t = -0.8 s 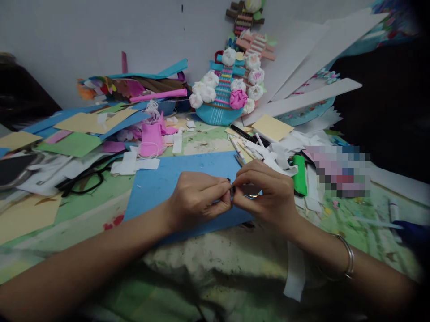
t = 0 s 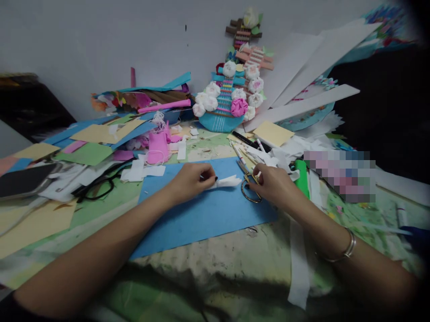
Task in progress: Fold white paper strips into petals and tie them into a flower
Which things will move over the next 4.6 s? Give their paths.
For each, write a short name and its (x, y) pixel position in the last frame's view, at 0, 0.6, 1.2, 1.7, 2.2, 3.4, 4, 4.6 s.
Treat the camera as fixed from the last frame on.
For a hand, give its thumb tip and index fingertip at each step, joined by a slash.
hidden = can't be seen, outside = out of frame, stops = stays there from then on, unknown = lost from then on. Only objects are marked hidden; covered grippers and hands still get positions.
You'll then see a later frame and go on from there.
white folded paper petal bundle: (222, 183) (215, 183) (217, 184) (217, 187) (218, 187) (216, 188) stops
gold-handled scissors: (248, 179) (254, 180) (262, 173) (266, 169) (241, 197) (236, 197) (237, 197) (256, 171)
left hand: (215, 179)/(214, 183) (217, 176)/(217, 180) (218, 173)/(217, 179) (219, 176)/(217, 182) (220, 175)/(219, 179) (221, 177)/(220, 181) (221, 176)/(221, 181) (216, 178)/(214, 172)
right hand: (251, 184)/(253, 177) (256, 180)/(263, 169) (261, 179)/(261, 168) (265, 174)/(269, 165) (245, 204)/(252, 202) (240, 204)/(248, 203) (240, 203)/(248, 203) (262, 175)/(259, 172)

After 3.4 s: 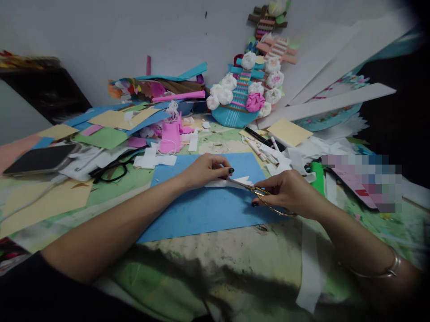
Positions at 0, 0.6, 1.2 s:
gold-handled scissors: (258, 191) (259, 192) (271, 169)
left hand: (233, 171)/(232, 176) (234, 171)/(233, 175) (228, 172)/(226, 166)
right hand: (252, 200)/(260, 201) (252, 200)/(259, 201) (275, 174)/(272, 170)

